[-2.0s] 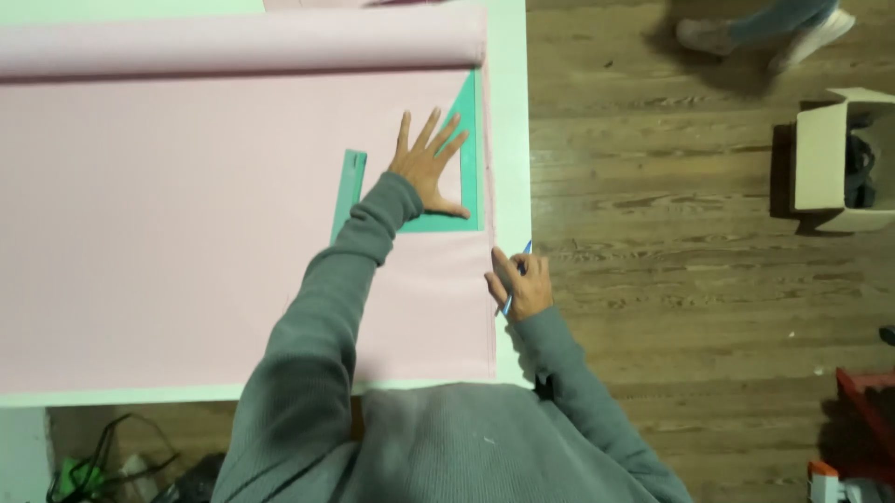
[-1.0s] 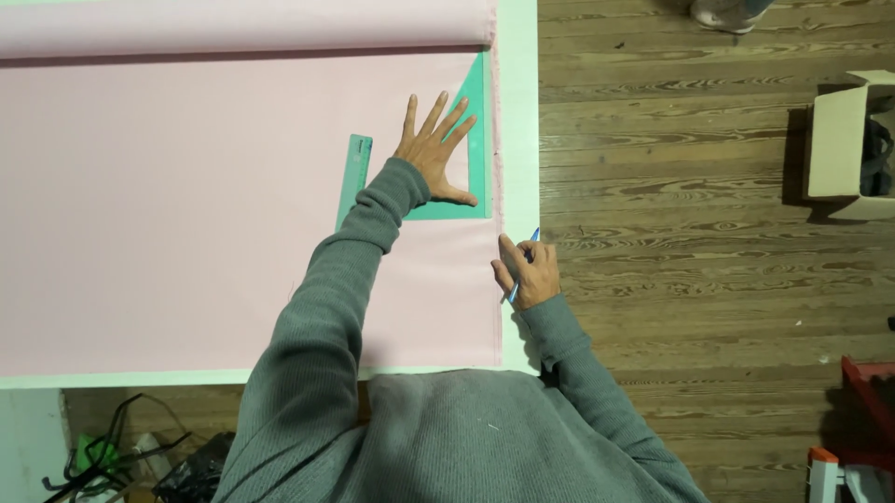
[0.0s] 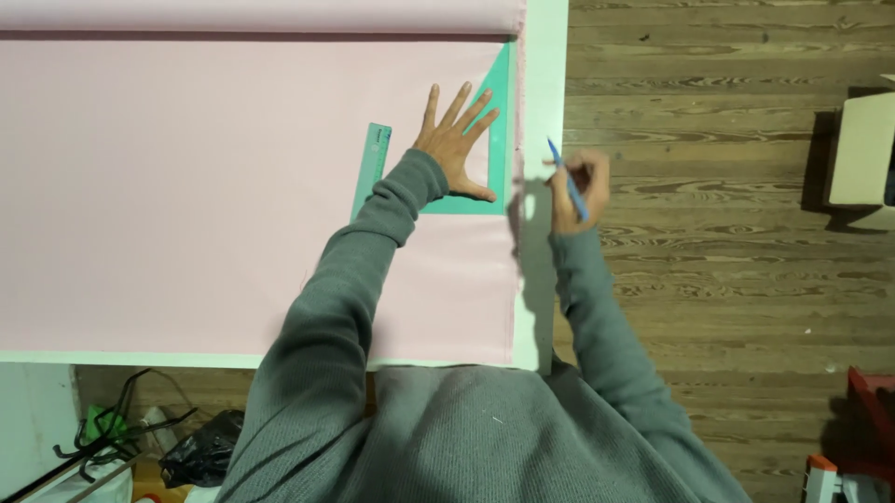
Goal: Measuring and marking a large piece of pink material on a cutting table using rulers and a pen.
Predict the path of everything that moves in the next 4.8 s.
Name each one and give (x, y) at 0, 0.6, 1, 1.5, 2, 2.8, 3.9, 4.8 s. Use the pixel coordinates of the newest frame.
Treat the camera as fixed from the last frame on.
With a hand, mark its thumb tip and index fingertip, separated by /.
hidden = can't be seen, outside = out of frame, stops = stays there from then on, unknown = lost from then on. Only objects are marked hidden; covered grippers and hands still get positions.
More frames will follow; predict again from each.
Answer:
green triangular set square: (475, 156) (475, 156) (475, 156) (482, 158) (487, 245) (490, 270) stops
blue pen: (568, 179) (540, 62) (535, 137) (566, 279) (570, 258) (551, 230) (560, 232) (547, 228)
left hand: (492, 205)/(496, 108) (493, 211)/(497, 113) (495, 208)/(497, 112) (498, 210)/(499, 116) (501, 292)/(505, 204) (501, 321)/(503, 229) stops
right hand: (562, 167)/(572, 162) (535, 49)/(546, 58) (523, 130)/(540, 131) (554, 265)/(571, 270) (561, 249)/(569, 242) (544, 217)/(554, 224) (550, 220)/(562, 225) (538, 216)/(549, 224)

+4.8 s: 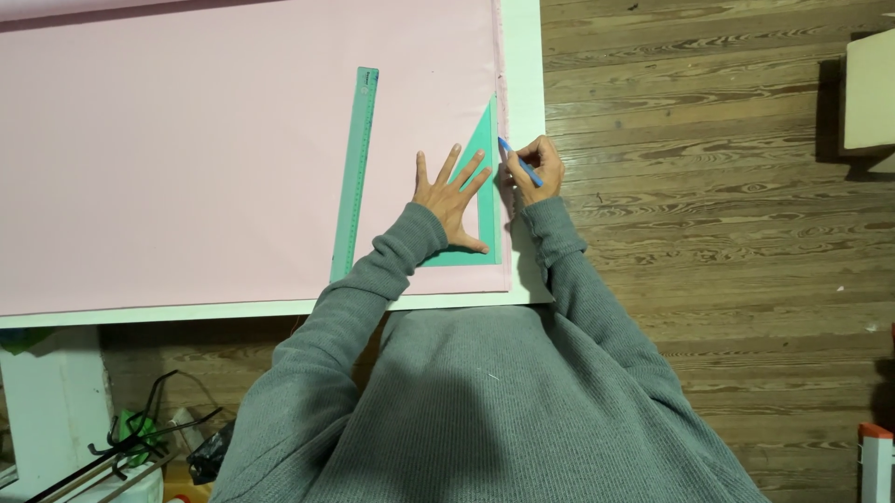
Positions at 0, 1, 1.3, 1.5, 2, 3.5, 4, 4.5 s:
green triangular set square: (467, 208) (449, 212) (410, 218) (417, 224) (417, 224) (441, 222) (442, 204) (459, 190)
long green straight ruler: (354, 176) (354, 176) (354, 176) (354, 176) (354, 176) (354, 176) (401, 193) (412, 186)
blue pen: (522, 162) (564, 266) (568, 260) (552, 248) (483, 242) (450, 198) (431, 197) (432, 194)
large pink fabric sheet on a roll: (252, 151) (252, 151) (252, 151) (252, 151) (276, 168) (230, 161) (272, 164) (284, 120)
left hand: (481, 260)/(486, 169) (470, 258)/(471, 171) (435, 253)/(416, 168) (390, 232)/(344, 168) (308, 251)/(230, 216) (317, 196)/(300, 147) (288, 35)/outside outside
right hand: (512, 151)/(523, 158) (550, 251)/(557, 250) (554, 245)/(555, 241) (535, 245)/(539, 245) (481, 261)/(495, 240) (416, 231)/(461, 206) (399, 230)/(447, 203) (395, 226)/(450, 204)

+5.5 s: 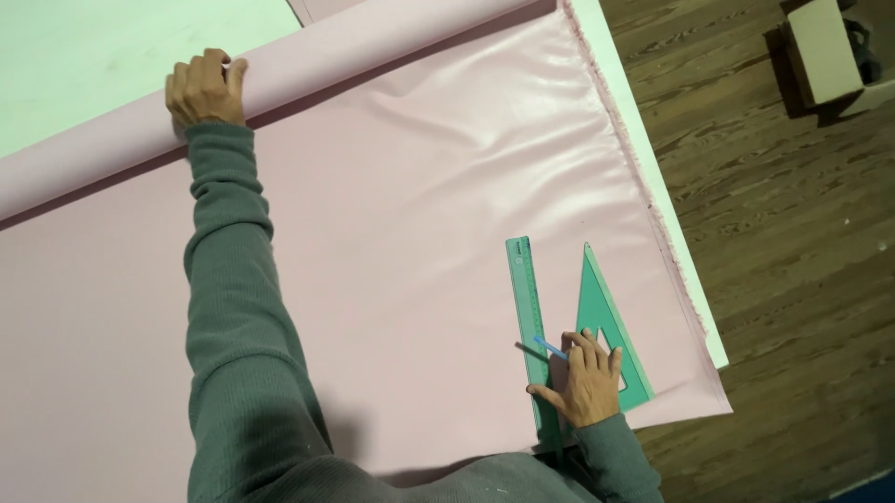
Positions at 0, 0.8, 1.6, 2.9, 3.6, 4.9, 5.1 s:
green triangular set square: (604, 358) (604, 358) (604, 358) (619, 382) (633, 394) (659, 253) (686, 265)
blue pen: (554, 349) (549, 354) (543, 354) (630, 347) (646, 364) (670, 197) (676, 185)
large pink fabric sheet on a roll: (357, 272) (371, 238) (352, 262) (354, 359) (374, 350) (415, 318) (415, 318)
left hand: (237, 60)/(220, 67) (185, 47)/(179, 28) (322, 170)/(276, 120) (478, 440)/(416, 399) (488, 449)/(428, 407) (635, 363)/(603, 313) (679, 306)/(648, 246)
right hand: (529, 392)/(570, 343) (526, 394)/(565, 343) (521, 391)/(560, 358) (623, 372)/(649, 335) (641, 391)/(664, 362) (656, 233)/(684, 217) (659, 215)/(673, 198)

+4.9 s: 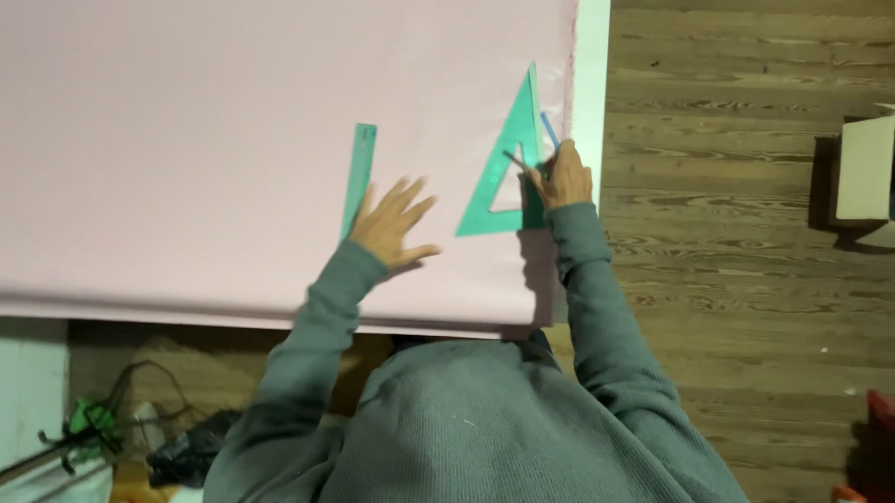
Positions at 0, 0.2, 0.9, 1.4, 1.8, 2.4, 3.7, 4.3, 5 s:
green triangular set square: (515, 176) (506, 160) (515, 81) (512, 105) (515, 98) hidden (448, 184) (344, 158) (330, 167)
long green straight ruler: (351, 224) (351, 224) (351, 224) (351, 224) (351, 224) (351, 224) (351, 224) (300, 163) (286, 188)
blue pen: (552, 136) (564, 129) (581, 136) (587, 118) (600, 106) (594, 289) (582, 313) stops
large pink fabric sheet on a roll: (282, 161) (282, 161) (282, 161) (282, 161) (282, 161) (318, 193) (301, 185) (297, 192) (294, 192)
left hand: (438, 252)/(430, 195) (500, 219)/(495, 150) (525, 130)/(531, 46) (516, 164)/(521, 82) (511, 182)/(496, 102) unknown
right hand: (531, 169)/(558, 160) (540, 154)/(558, 141) (536, 171)/(554, 137) (541, 158)/(565, 126) (560, 140)/(587, 120) (566, 297)/(572, 296) (538, 325)/(564, 323) stops

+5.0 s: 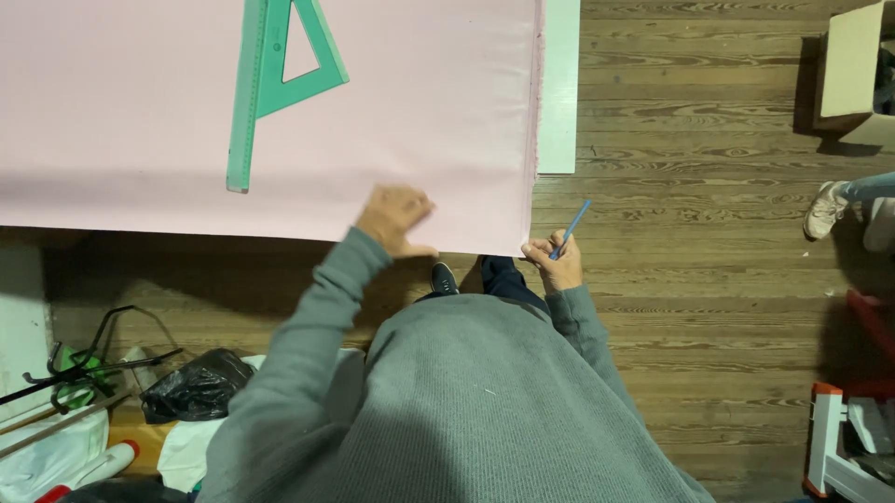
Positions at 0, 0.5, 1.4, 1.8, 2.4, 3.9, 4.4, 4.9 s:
green triangular set square: (298, 45) (298, 45) (298, 45) (298, 45) (298, 45) (491, 152) (513, 177) (514, 179)
blue pen: (571, 229) (578, 227) (599, 222) (595, 224) (593, 225) (585, 224) stops
large pink fabric sheet on a roll: (268, 120) (266, 124) (281, 139) (279, 139) (276, 131) (285, 138) stops
left hand: (433, 248)/(427, 204) (427, 241)/(428, 241) (448, 235)/(453, 234) (447, 234)/(450, 236) (432, 220)/(415, 207) (495, 216)/(506, 181) (515, 252)/(530, 210) (517, 252)/(528, 213)
right hand: (528, 246)/(556, 242) (535, 245)/(562, 237) (554, 232)/(582, 233) (549, 234)/(579, 235) (546, 237)/(576, 237) (545, 235)/(564, 234) stops

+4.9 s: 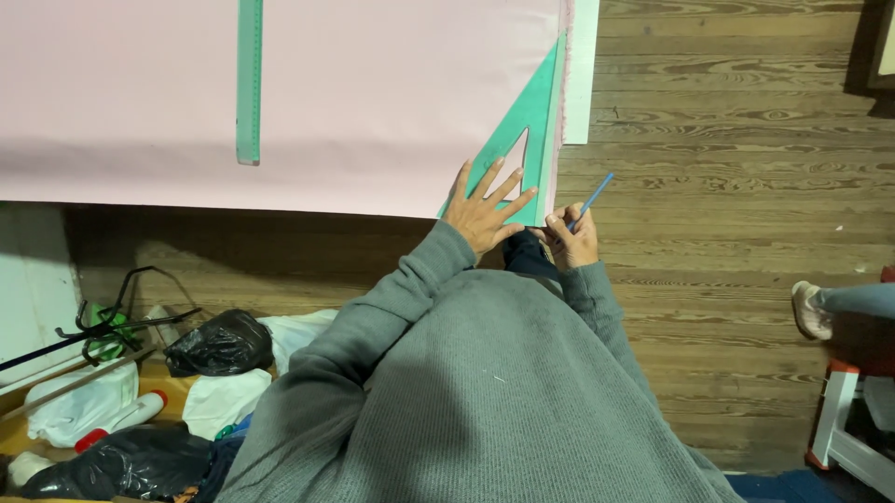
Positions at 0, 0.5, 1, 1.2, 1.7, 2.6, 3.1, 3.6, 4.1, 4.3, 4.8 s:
left hand: (522, 232)/(535, 191) (521, 230)/(526, 192) (519, 230)/(525, 192) (519, 231)/(525, 193) (524, 242)/(526, 209) (461, 215)/(463, 211) (459, 216)/(461, 211) (460, 215)/(460, 211) (460, 217)/(461, 212) (459, 218)/(467, 220) (543, 201)/(534, 139)
right hand: (552, 215)/(567, 215) (550, 216)/(565, 215) (551, 216)/(564, 213) (550, 216)/(561, 214) (537, 217)/(564, 214) stops

